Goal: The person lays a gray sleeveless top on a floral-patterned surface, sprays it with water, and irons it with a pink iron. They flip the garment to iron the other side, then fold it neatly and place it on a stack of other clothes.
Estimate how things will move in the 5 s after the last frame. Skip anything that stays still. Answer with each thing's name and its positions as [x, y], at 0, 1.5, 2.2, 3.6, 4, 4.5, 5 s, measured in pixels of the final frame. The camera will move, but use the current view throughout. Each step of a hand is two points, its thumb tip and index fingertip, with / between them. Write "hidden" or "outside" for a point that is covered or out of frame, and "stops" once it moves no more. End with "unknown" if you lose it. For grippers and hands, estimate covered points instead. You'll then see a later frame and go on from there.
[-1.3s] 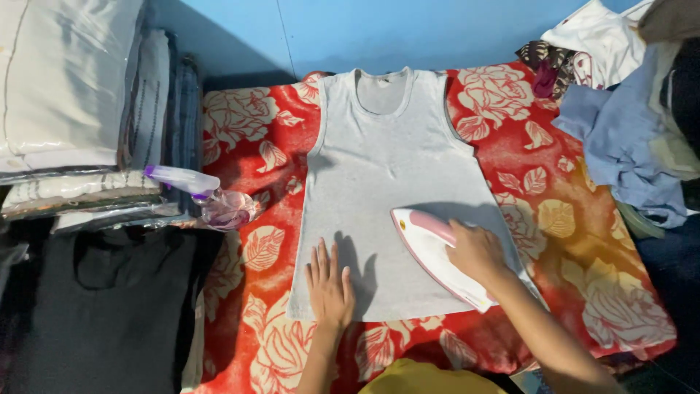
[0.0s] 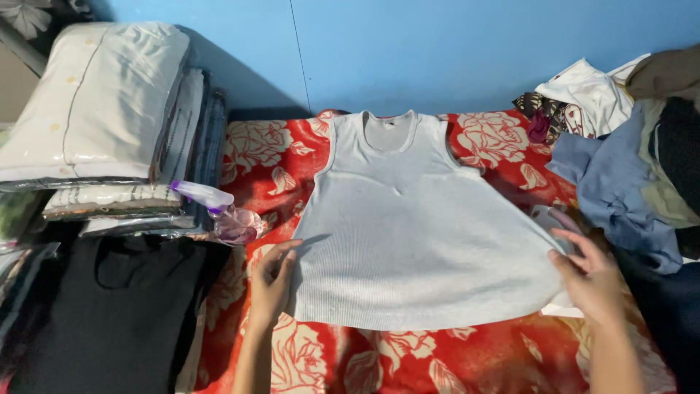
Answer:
gray sleeveless top: [402, 224] [413, 260] [412, 239] [394, 291] stops
pink and white iron: [560, 257] [560, 257] [560, 257] [424, 256] [379, 262] [369, 267] [390, 262]
left hand: [292, 257]/[301, 246] [370, 171]/[365, 152] [373, 180]/[360, 162] [336, 272]/[316, 249] [320, 280]/[298, 253] [303, 275]/[294, 254] [330, 271]/[315, 249]
right hand: [554, 261]/[557, 238] [435, 175]/[436, 154] [386, 157]/[393, 145] [403, 245]/[400, 219] [356, 267]/[351, 249] [343, 273]/[340, 257] [367, 249]/[370, 230]

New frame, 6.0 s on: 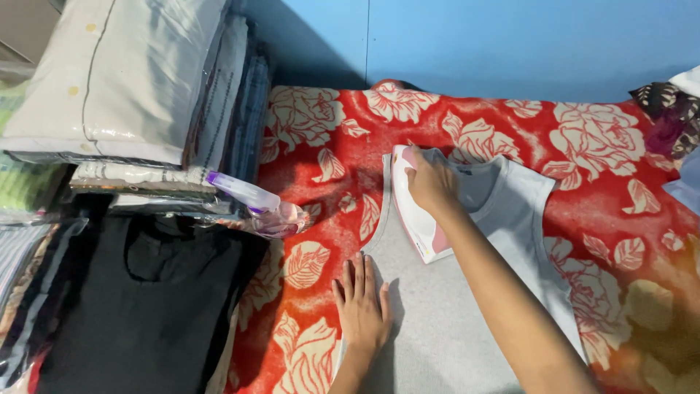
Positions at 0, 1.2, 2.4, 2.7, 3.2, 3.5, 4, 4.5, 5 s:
gray sleeveless top: [454, 290] [454, 290] [454, 290] [454, 290] [454, 290] [454, 290] [451, 302] [426, 327] [458, 316]
pink and white iron: [423, 206] [548, 340] [523, 255] [525, 225] [548, 307] [639, 356] [671, 351] stops
left hand: [387, 288]/[365, 259] [394, 289]/[369, 259] [419, 291]/[399, 256] [418, 290]/[398, 256] [410, 292]/[388, 259] [380, 310]/[350, 280] [401, 274]/[379, 255] [420, 266]/[420, 242] [338, 158]/[343, 163]
right hand: [410, 173]/[414, 150] [552, 319]/[559, 287] [538, 231]/[547, 205] [529, 189]/[538, 169] [551, 277]/[554, 250] [654, 329]/[659, 301] [517, 306]/[524, 294] outside/[476, 386] [604, 336]/[614, 323]

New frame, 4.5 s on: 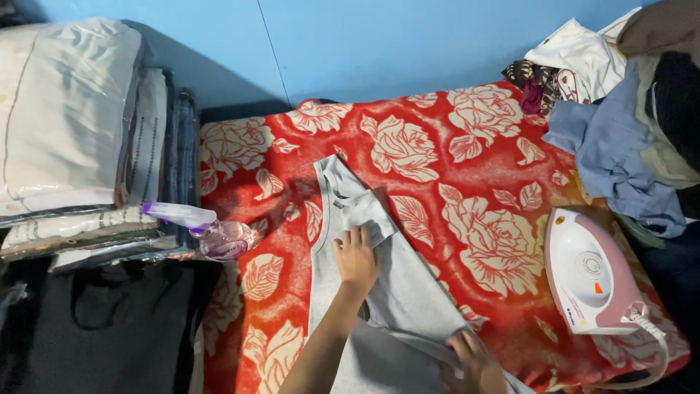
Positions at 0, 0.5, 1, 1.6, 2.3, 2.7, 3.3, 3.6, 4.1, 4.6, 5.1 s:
gray sleeveless top: [388, 301] [405, 277] [426, 63] [381, 192] [397, 211] [397, 218] [397, 209] [388, 217] stops
clear spray bottle with purple nozzle: [210, 232] [210, 232] [210, 232] [210, 232] [210, 232] [210, 232] [210, 232] [210, 232] [214, 234] [376, 268] [405, 309]
left hand: [371, 249]/[365, 227] [266, 167]/[274, 172] outside [256, 244]/[262, 243] [306, 241]/[285, 230] [272, 163]/[264, 164] [269, 173]/[256, 182] [288, 179]/[270, 168] [253, 225]/[216, 247] [378, 277]/[364, 259] [302, 276]/[281, 266]
right hand: [446, 364]/[445, 341] [529, 263]/[536, 251] [655, 22]/[633, 2] [524, 268]/[508, 253] [510, 221]/[510, 205] [483, 136]/[491, 130] [482, 163]/[496, 142] [464, 226]/[476, 200] [453, 249]/[470, 223] [356, 275]/[365, 228] [386, 255]/[389, 271]

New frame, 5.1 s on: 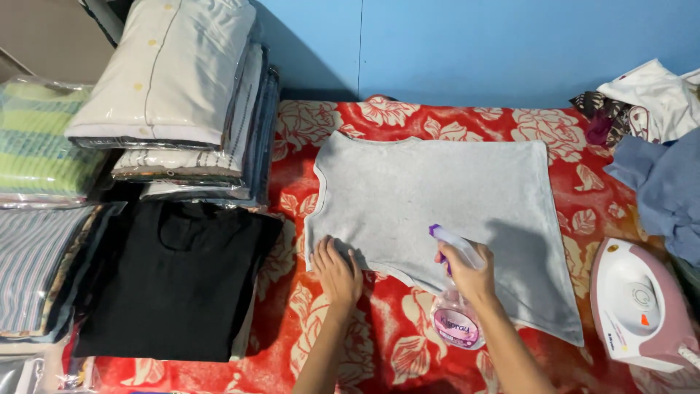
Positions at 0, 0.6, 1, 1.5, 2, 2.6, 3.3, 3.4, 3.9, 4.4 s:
pink and white iron: [640, 304] [640, 304] [640, 304] [640, 304] [640, 304] [640, 304] [640, 304] [646, 312] [528, 284] [510, 296]
clear spray bottle with purple nozzle: [457, 293] [607, 370] [522, 323] [563, 310] [348, 271] [288, 265] stops
left hand: [352, 251]/[334, 238] [350, 250]/[333, 240] [348, 252]/[335, 244] [351, 252]/[340, 242] [363, 278]/[345, 265] [425, 303]/[418, 290] [505, 288]/[498, 255] [512, 302]/[502, 259] [442, 263]/[419, 239] [393, 269]/[389, 266]
right hand: [441, 245]/[442, 259] [588, 331]/[588, 319] [501, 292]/[495, 290] [560, 265]/[557, 264] [474, 282]/[482, 247] [517, 328]/[518, 312] [540, 307]/[562, 284] [586, 295]/[624, 285] [552, 275]/[550, 244] [523, 283]/[516, 265]

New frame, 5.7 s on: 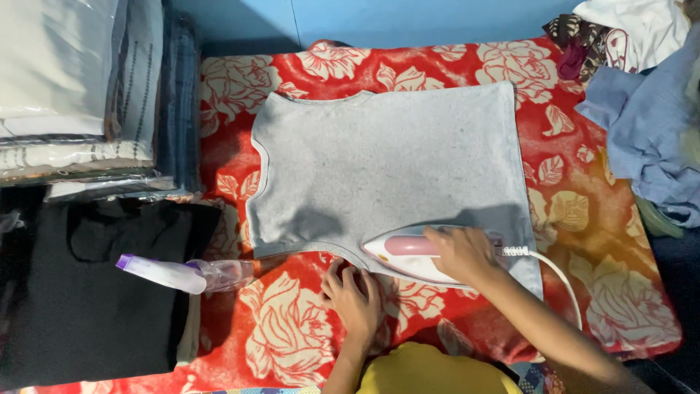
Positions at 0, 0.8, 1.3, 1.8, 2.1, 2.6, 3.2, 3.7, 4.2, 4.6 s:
pink and white iron: [432, 255] [553, 215] [526, 192] [521, 130] [519, 123] [467, 128] [424, 110] [425, 119] [457, 163] [453, 179]
left hand: [368, 274]/[359, 270] [429, 240]/[407, 209] [444, 239]/[420, 201] [444, 237]/[420, 200] [441, 240]/[419, 199] [440, 235]/[417, 199] [438, 233]/[416, 198] [438, 235]/[414, 201] [436, 238]/[407, 202] [397, 231]/[360, 202]
right hand: [441, 242]/[433, 232] [553, 184]/[577, 180] [534, 178]/[552, 171] [529, 124]/[546, 116] [526, 117]/[538, 111] [476, 129]/[473, 110] [435, 105]/[427, 90] [434, 114]/[425, 104] [467, 158]/[462, 143] [458, 178]/[454, 157]

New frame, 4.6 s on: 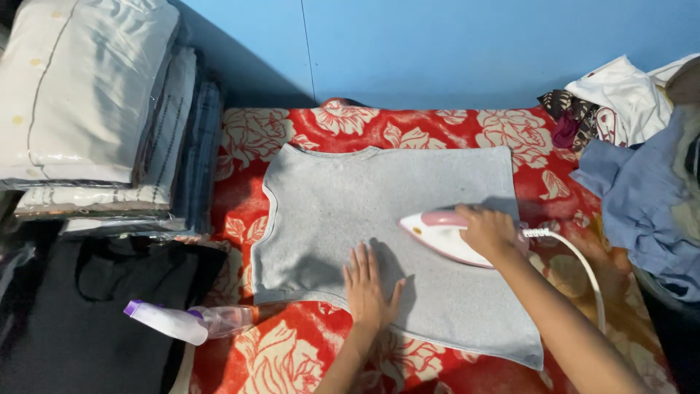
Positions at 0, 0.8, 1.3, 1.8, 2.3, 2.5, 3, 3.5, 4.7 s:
pink and white iron: [459, 235] [412, 243] [368, 250] [313, 253] [325, 253] [339, 252] [414, 264] [456, 292] [402, 195]
left hand: [403, 280]/[368, 249] [381, 295]/[342, 264] [307, 280]/[271, 268] [291, 282]/[257, 275] [282, 286]/[252, 278] [286, 287]/[255, 273] [302, 279]/[272, 268] [302, 279]/[272, 267] [330, 275]/[291, 254]
right hand: [464, 232]/[461, 211] [419, 228]/[413, 218] [371, 238]/[359, 228] [307, 237]/[301, 235] [321, 240]/[314, 238] [337, 237]/[325, 234] [418, 252]/[411, 242] [463, 284]/[454, 274] [408, 184]/[404, 175]

